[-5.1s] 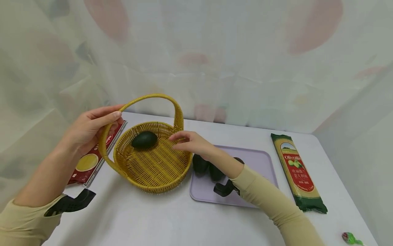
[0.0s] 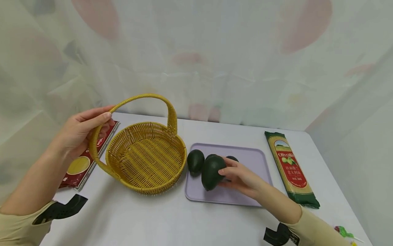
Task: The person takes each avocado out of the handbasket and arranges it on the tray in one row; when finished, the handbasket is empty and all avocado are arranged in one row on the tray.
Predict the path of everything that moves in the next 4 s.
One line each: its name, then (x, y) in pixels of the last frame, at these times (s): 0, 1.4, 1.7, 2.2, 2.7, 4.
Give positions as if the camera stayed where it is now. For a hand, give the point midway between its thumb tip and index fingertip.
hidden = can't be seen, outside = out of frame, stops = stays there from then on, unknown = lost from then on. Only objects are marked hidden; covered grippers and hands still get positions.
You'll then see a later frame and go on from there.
dark green avocado: (212, 172) (252, 170) (250, 171) (249, 171) (250, 172) (253, 171)
right hand: (212, 166) (253, 163) (250, 164) (249, 165) (250, 166) (253, 168)

